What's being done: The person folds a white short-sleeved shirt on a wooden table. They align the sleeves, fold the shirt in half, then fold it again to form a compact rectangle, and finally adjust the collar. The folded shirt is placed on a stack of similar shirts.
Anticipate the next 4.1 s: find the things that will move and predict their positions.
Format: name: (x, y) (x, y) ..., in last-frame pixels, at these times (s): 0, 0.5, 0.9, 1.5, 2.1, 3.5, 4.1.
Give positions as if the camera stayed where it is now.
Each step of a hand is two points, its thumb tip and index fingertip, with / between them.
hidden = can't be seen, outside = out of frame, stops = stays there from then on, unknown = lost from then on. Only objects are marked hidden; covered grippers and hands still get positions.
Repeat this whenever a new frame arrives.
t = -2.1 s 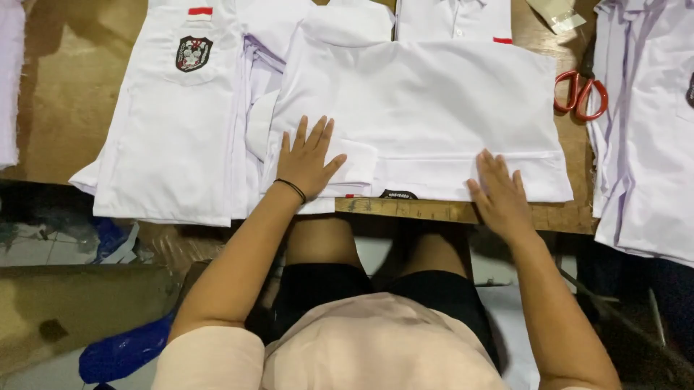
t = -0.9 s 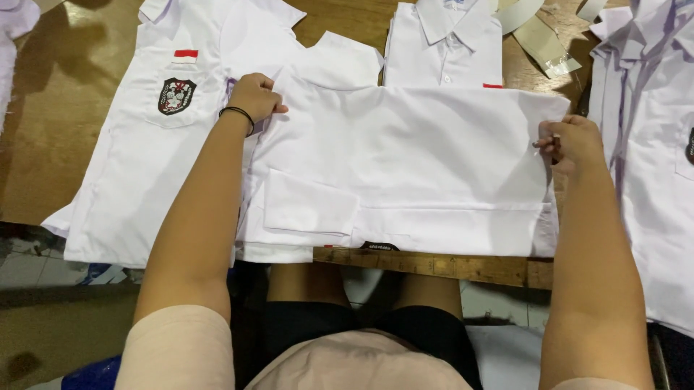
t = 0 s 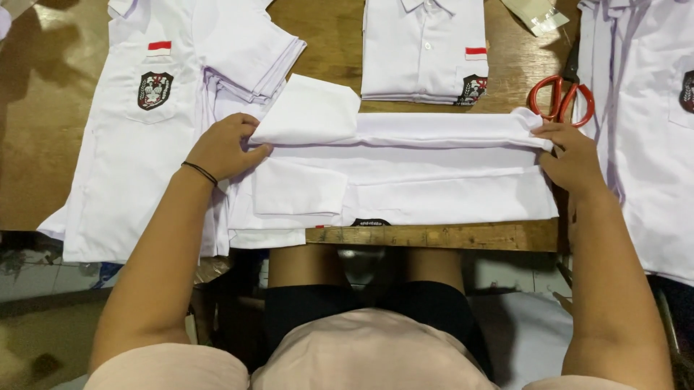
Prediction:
white short-sleeved shirt: (393, 168) (398, 164) (396, 156) (398, 153) (394, 149) (398, 157) (398, 169)
left hand: (268, 150)/(263, 137) (269, 143)/(264, 141) (273, 96)/(263, 108) (272, 108)/(266, 104) (272, 105)/(266, 99) (301, 189)/(295, 167) (303, 209)/(295, 174)
right hand: (548, 157)/(533, 136) (534, 152)/(535, 136) (527, 93)/(535, 103) (559, 96)/(562, 104) (532, 106)/(534, 92) (544, 124)/(554, 139) (544, 151)/(557, 155)

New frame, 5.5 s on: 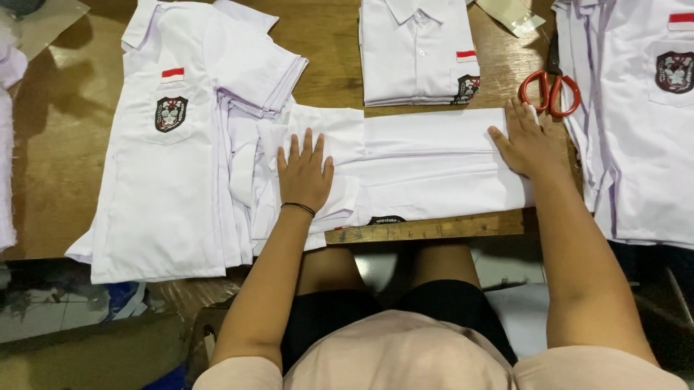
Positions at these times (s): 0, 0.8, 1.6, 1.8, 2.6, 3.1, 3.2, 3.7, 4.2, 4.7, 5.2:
left hand: (330, 158)/(321, 137) (333, 155)/(324, 134) (334, 160)/(324, 137) (316, 132)/(303, 96) (296, 131)/(300, 100) (291, 131)/(300, 138) (289, 131)/(298, 141) (331, 156)/(327, 136) (337, 156)/(328, 137) stops
right hand: (490, 127)/(508, 105) (370, 147)/(377, 122) (466, 131)/(460, 120) (381, 139)/(377, 128) (371, 132)/(370, 97) (379, 150)/(363, 143) (374, 141)/(362, 133) (330, 163)/(330, 139) (418, 152)/(427, 129) (508, 142)/(517, 123) (547, 131)/(554, 143)

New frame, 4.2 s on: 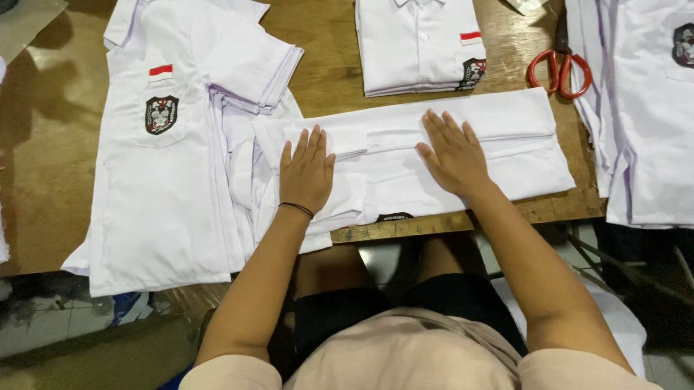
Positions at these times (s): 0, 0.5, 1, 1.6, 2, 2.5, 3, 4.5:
white short-sleeved shirt: (407, 160) (401, 159) (401, 158) (404, 159) (404, 162) (400, 160) (402, 158) (379, 168)
left hand: (333, 153)/(323, 133) (334, 157)/(324, 135) (332, 157)/(324, 134) (332, 157)/(324, 134) (332, 158)/(324, 135) (332, 158)/(324, 135) (331, 157)/(323, 135) (495, 170)/(498, 143)
right hand: (417, 145)/(426, 120) (510, 130)/(518, 109) (550, 117)/(557, 128) (546, 111)/(560, 125) (530, 112)/(546, 111) (526, 111)/(540, 123) (534, 119)/(560, 110) (513, 128)/(529, 117)

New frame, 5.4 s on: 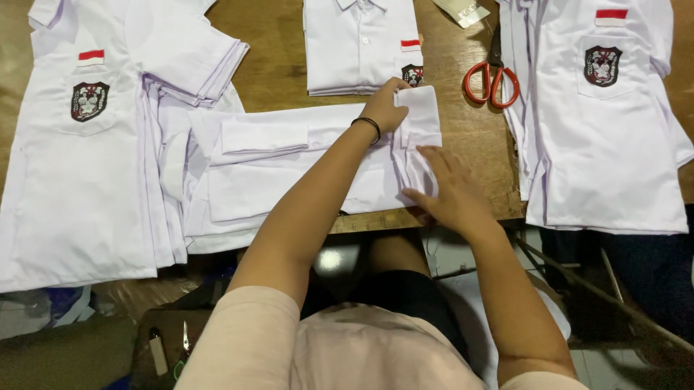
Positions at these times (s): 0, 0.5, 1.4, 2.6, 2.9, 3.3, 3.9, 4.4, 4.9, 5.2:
white short-sleeved shirt: (306, 160) (300, 153) (294, 149) (302, 156) (303, 158) (302, 159) (296, 157) stops
left hand: (406, 111)/(408, 90) (440, 84)/(411, 87) (423, 99)/(423, 83) (428, 153)/(426, 126) (431, 156)/(428, 127) (375, 109)/(381, 97) (379, 105)/(395, 96) (368, 99)/(388, 94) (384, 107)/(393, 96) (379, 98)/(388, 92)
right hand: (406, 193)/(418, 148) (428, 194)/(421, 181) (425, 194)/(417, 184) (421, 198)/(417, 188) (420, 200)/(418, 189) (385, 203)/(389, 178) stops

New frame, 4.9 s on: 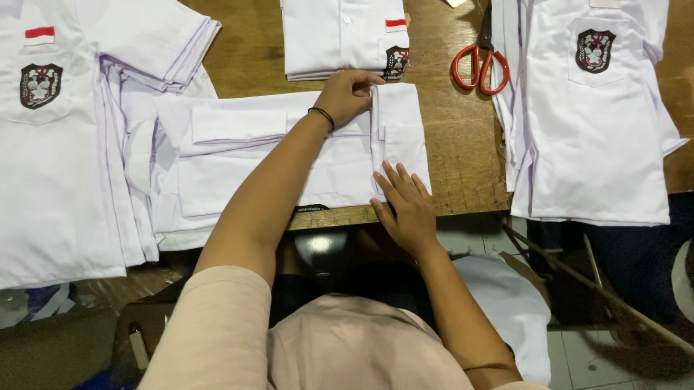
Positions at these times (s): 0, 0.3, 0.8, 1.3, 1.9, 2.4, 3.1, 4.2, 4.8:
white short-sleeved shirt: (282, 152) (280, 152) (281, 153) (290, 156) (294, 159) stops
left hand: (373, 98)/(383, 87) (367, 88)/(378, 82) (384, 90)/(398, 83) (415, 162)/(420, 128) (407, 187)/(402, 154) (407, 187)/(403, 159) (398, 175)/(398, 147) (391, 141)/(392, 140) (394, 141)/(397, 133)
right hand: (373, 201)/(375, 174) (374, 201)/(374, 175) (374, 202)/(375, 178) (419, 156)/(418, 154) (398, 135)/(402, 114) (384, 125)/(380, 102) (398, 141)/(393, 124) (412, 130)/(412, 131) (409, 131)/(409, 130)

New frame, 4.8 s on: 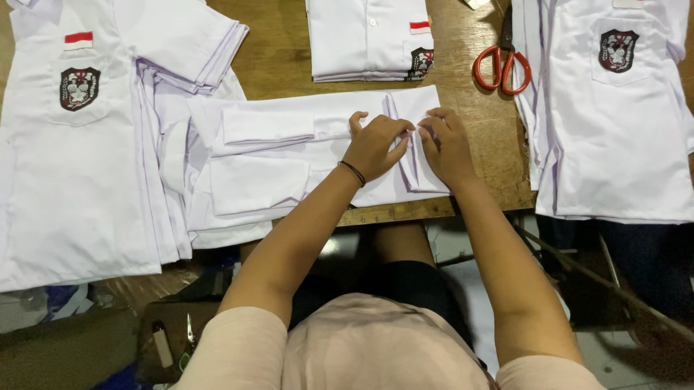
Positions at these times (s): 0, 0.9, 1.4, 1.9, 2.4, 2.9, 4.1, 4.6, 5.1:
white short-sleeved shirt: (309, 154) (313, 153) (312, 152) (311, 151) (313, 149) (314, 150) (293, 140) (291, 128) (276, 134)
left hand: (407, 139)/(410, 131) (426, 185)/(418, 157) (422, 183)/(417, 159) (422, 187)/(416, 162) (420, 186)/(418, 173) (420, 188)/(423, 171) (330, 113)/(341, 122) (277, 115)/(286, 115) (223, 121)/(234, 120)
right hand: (421, 129)/(422, 127) (389, 118)/(390, 93) (388, 113)/(389, 89) (389, 110)/(389, 87) (388, 108)/(390, 85) (426, 139)/(431, 118) (329, 155)/(328, 125) (279, 185)/(273, 144) (312, 178)/(330, 140)

